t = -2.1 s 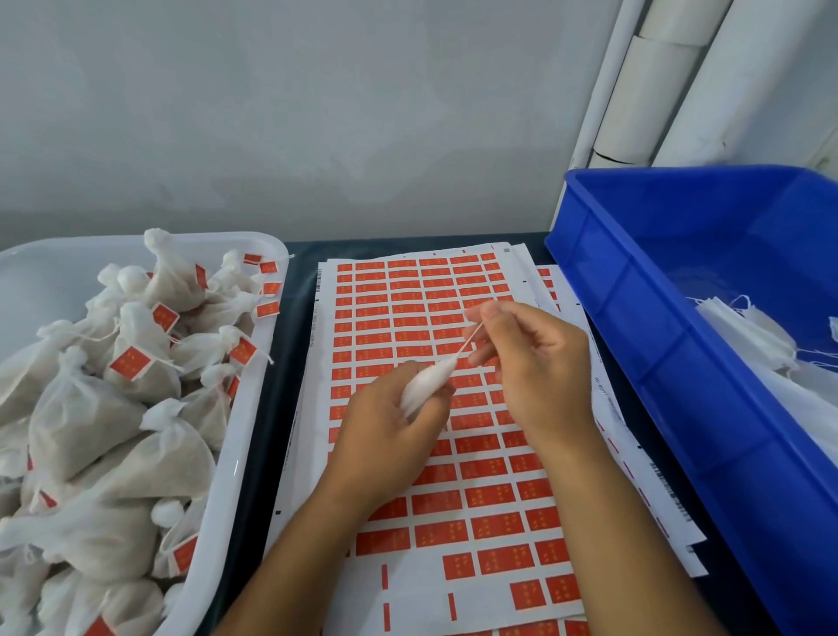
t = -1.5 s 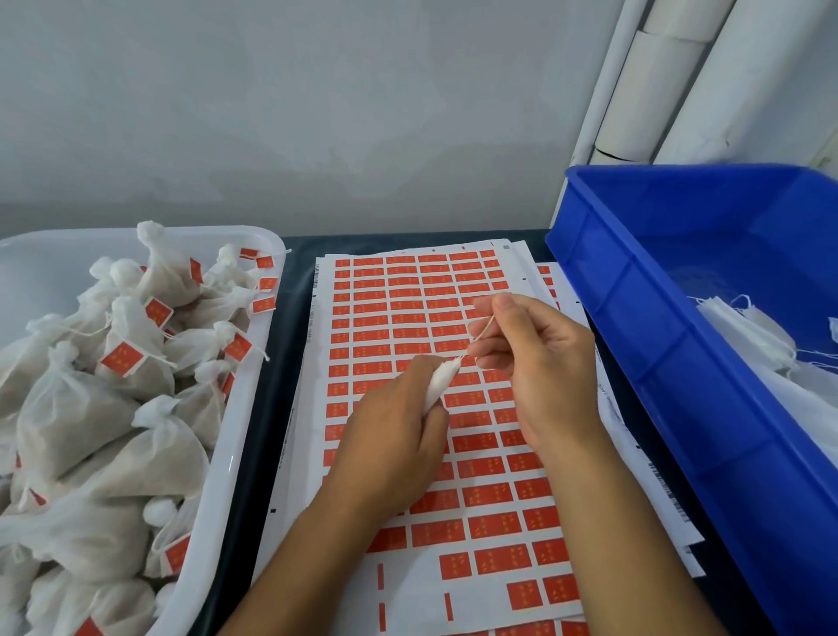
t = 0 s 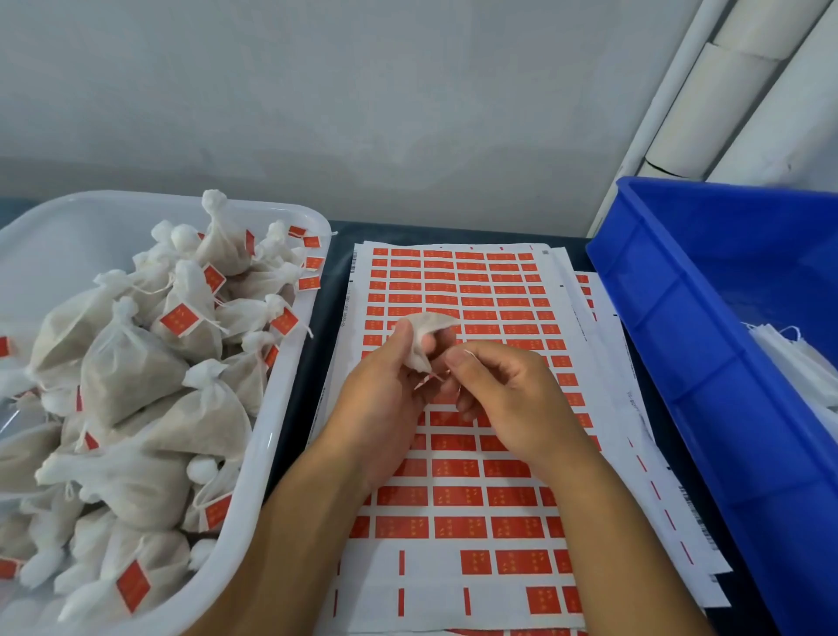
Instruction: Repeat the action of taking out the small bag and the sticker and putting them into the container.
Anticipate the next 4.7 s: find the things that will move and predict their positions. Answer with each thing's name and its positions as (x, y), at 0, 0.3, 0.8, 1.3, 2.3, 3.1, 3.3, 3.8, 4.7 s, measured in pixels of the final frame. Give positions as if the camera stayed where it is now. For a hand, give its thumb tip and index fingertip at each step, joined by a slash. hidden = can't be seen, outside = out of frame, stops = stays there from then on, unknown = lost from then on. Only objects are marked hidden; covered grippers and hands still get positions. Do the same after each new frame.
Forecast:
small white drawstring bag: (424, 338) (428, 338) (447, 361) (469, 385) (447, 398) (494, 384) (495, 374) (489, 373) (493, 384)
left hand: (403, 320)/(456, 333) (414, 320)/(457, 332) (477, 382)/(458, 404) (470, 369)/(496, 401) (426, 336)/(455, 383) (490, 372)/(502, 390) (490, 366)/(501, 378) (471, 348)/(479, 361) (475, 355)/(454, 347)
right hand: (451, 348)/(430, 364) (464, 336)/(440, 352) (462, 348)/(461, 363) (461, 358)/(442, 353) (443, 390)/(429, 360) (485, 356)/(478, 361) (488, 350)/(477, 353) (487, 342)/(477, 343) (482, 339)/(461, 335)

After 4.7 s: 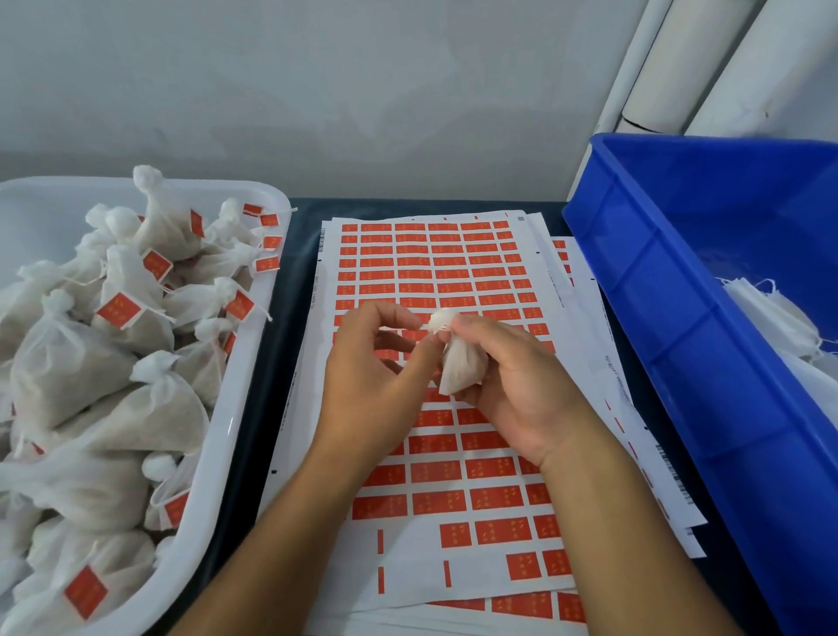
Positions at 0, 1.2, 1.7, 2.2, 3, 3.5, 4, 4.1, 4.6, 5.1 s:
small white drawstring bag: (457, 357) (443, 359) (442, 365) (416, 380) (401, 366) stops
red sticker: (456, 535) (456, 535) (456, 535) (456, 535) (456, 535) (456, 535) (456, 535) (456, 535) (456, 535) (451, 496)
sheet of red stickers: (431, 367) (431, 367) (431, 367) (431, 367) (451, 372) (444, 366) (440, 371) (440, 371) (438, 364) (441, 360)
left hand: (444, 328)/(422, 321) (405, 330)/(424, 359) (371, 318)/(378, 324) (368, 319)/(386, 327) (509, 557)/(489, 468) (483, 569)/(451, 468) outside/(439, 612) outside/(440, 607) (462, 579)/(442, 534) (436, 512)/(447, 508)
right hand: (450, 312)/(429, 308) (428, 337)/(438, 335) (404, 367)/(417, 344) (414, 374)/(427, 336) (588, 462)/(613, 457) (585, 480)/(601, 463) (441, 607)/(442, 533) (441, 605)/(436, 539) (460, 547)/(461, 544) (452, 525)/(444, 490)

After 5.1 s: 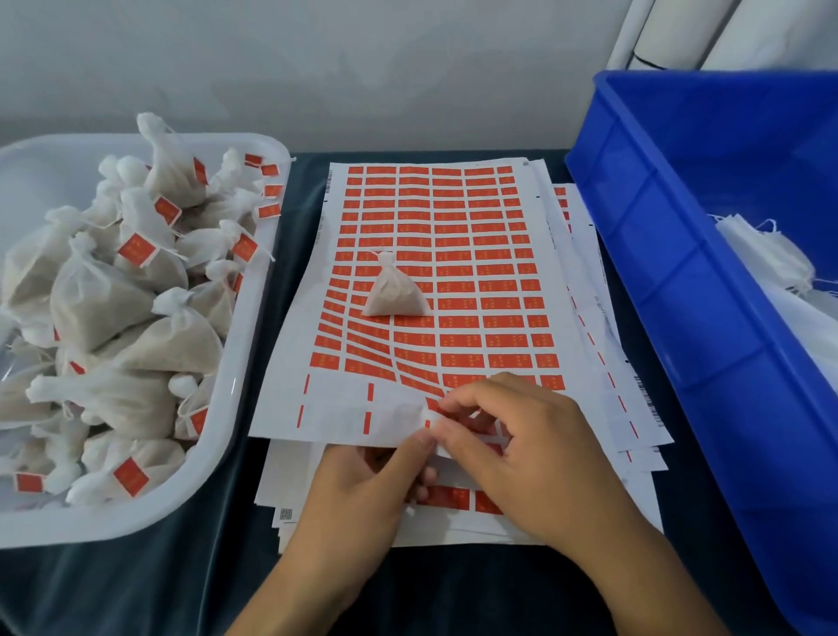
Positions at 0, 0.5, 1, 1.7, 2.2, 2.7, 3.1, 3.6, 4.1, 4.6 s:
small white drawstring bag: (394, 290) (394, 290) (394, 290) (394, 290) (414, 313) (425, 329) (427, 348) (429, 356) (426, 355) (413, 326)
red sticker: (436, 405) (443, 413) (467, 398) (464, 225) (472, 246) (461, 252) (432, 273) (433, 280) (428, 280) (438, 271)
left hand: (427, 425)/(437, 422) (431, 436)/(441, 436) (428, 456)/(425, 458) (419, 302)/(404, 247) (405, 264)/(401, 246) (428, 284)/(436, 246) (440, 311)/(462, 257) (438, 287)/(453, 253) (438, 287)/(429, 228) (445, 280)/(427, 227)
right hand: (437, 428)/(434, 407) (444, 418)/(443, 432) (467, 396)/(467, 416) (494, 219)/(470, 235) (482, 249)/(480, 249) (472, 253)/(467, 240) (443, 274)/(462, 266) (441, 281)/(467, 275) (439, 277)/(449, 255) (451, 268)/(451, 264)

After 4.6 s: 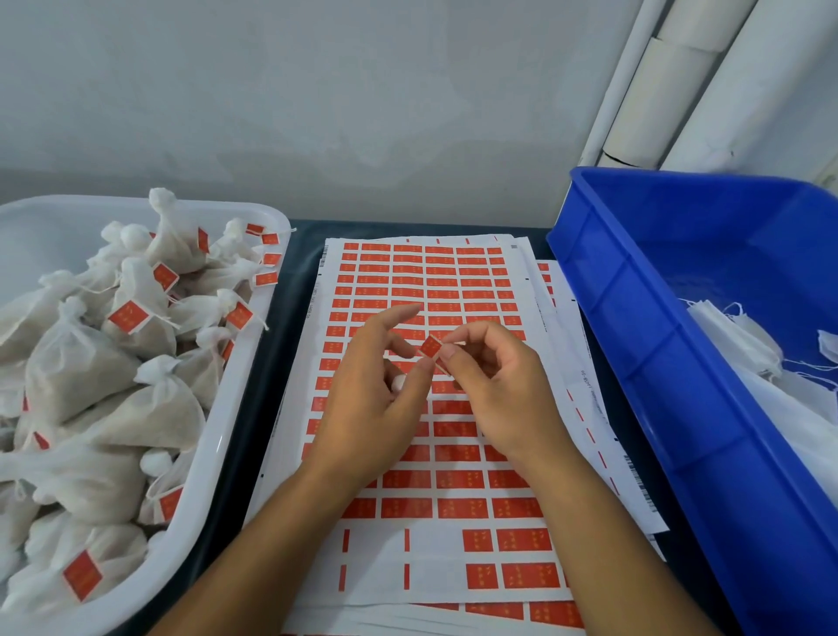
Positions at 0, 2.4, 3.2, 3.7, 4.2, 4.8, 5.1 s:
small white drawstring bag: (403, 400) (7, 351) outside stops
small white drawstring bag: hidden hidden hidden hidden hidden (685, 198) (596, 120)
red sticker: (431, 346) (20, 255) hidden hidden hidden hidden hidden
right hand: (443, 341)/(443, 338) (10, 225)/(3, 254) (66, 254)/(53, 219) (666, 192)/(651, 192) (642, 287)/(640, 283) (715, 177)/(702, 194) (630, 105)/(616, 113)

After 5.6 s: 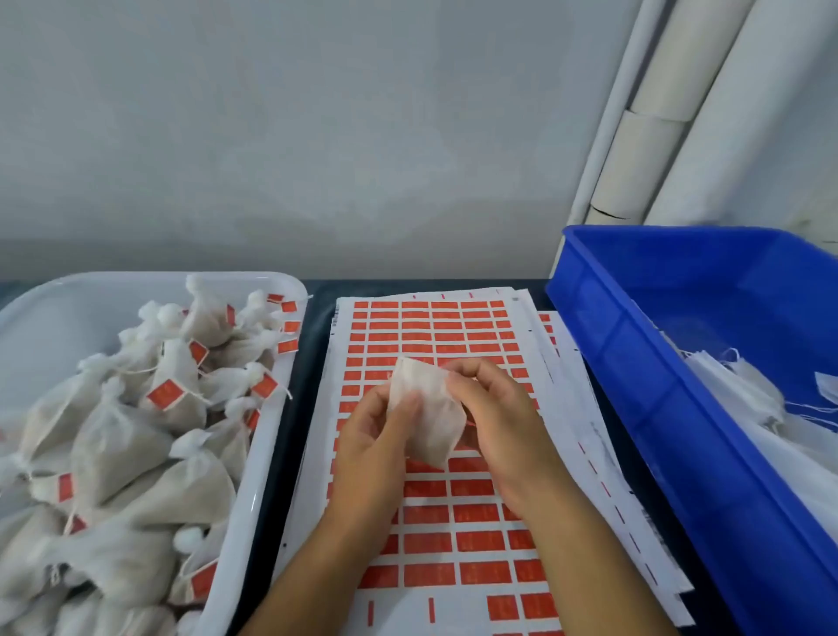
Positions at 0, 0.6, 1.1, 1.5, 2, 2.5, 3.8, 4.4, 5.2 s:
small white drawstring bag: (427, 412) (449, 448) (451, 449) (445, 435) (425, 432) (406, 396) (449, 455) (433, 445) (448, 428)
left hand: (415, 391)/(421, 382) (455, 413)/(454, 430) (489, 458)/(462, 461) (479, 448)/(454, 409) (421, 389)/(465, 406) (399, 390)/(434, 388) (424, 416)/(457, 458) (405, 394)/(442, 427) (442, 411)/(466, 424)
right hand: (447, 362)/(438, 359) (448, 388)/(436, 391) (515, 356)/(492, 357) (504, 352)/(484, 348) (438, 402)/(422, 397) (411, 430)/(400, 436) (437, 410)/(426, 401) (413, 438)/(410, 420) (447, 410)/(436, 402)

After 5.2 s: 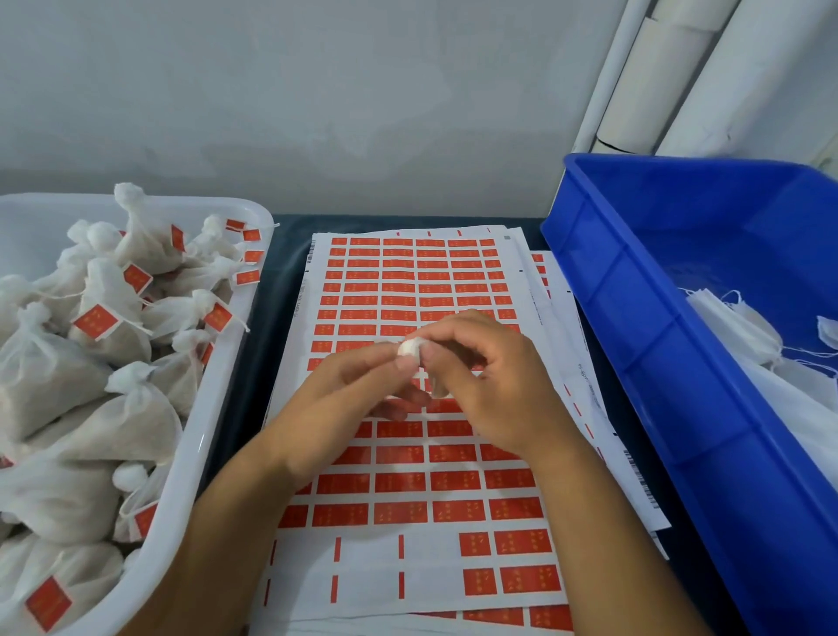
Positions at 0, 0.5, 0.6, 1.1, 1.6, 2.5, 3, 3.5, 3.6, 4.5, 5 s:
small white drawstring bag: (422, 365) (413, 342) (414, 341) (427, 366) (430, 373) (415, 364) (399, 372) (401, 383) (400, 381) (390, 354) (390, 354)
sheet of red stickers: (412, 382) (412, 382) (412, 382) (412, 382) (412, 382) (412, 382) (412, 382) (412, 382) (412, 382) (420, 379) (414, 346)
left hand: (415, 346)/(442, 361) (421, 340)/(432, 331) (416, 338)/(421, 330) (406, 335)/(411, 349) (413, 337)/(408, 344) (389, 328)/(404, 343) (348, 315)/(378, 341) (338, 316)/(369, 332) (336, 314)/(367, 331) (478, 442)/(465, 376) (454, 426)/(444, 366)
right hand: (421, 345)/(410, 337) (423, 323)/(409, 314) (424, 320)/(410, 311) (426, 324)/(404, 336) (427, 335)/(400, 335) (411, 322)/(402, 332) (370, 384)/(407, 364) (371, 376)/(406, 369) (371, 381)/(406, 370) (517, 379)/(548, 378) (533, 360)/(552, 350)

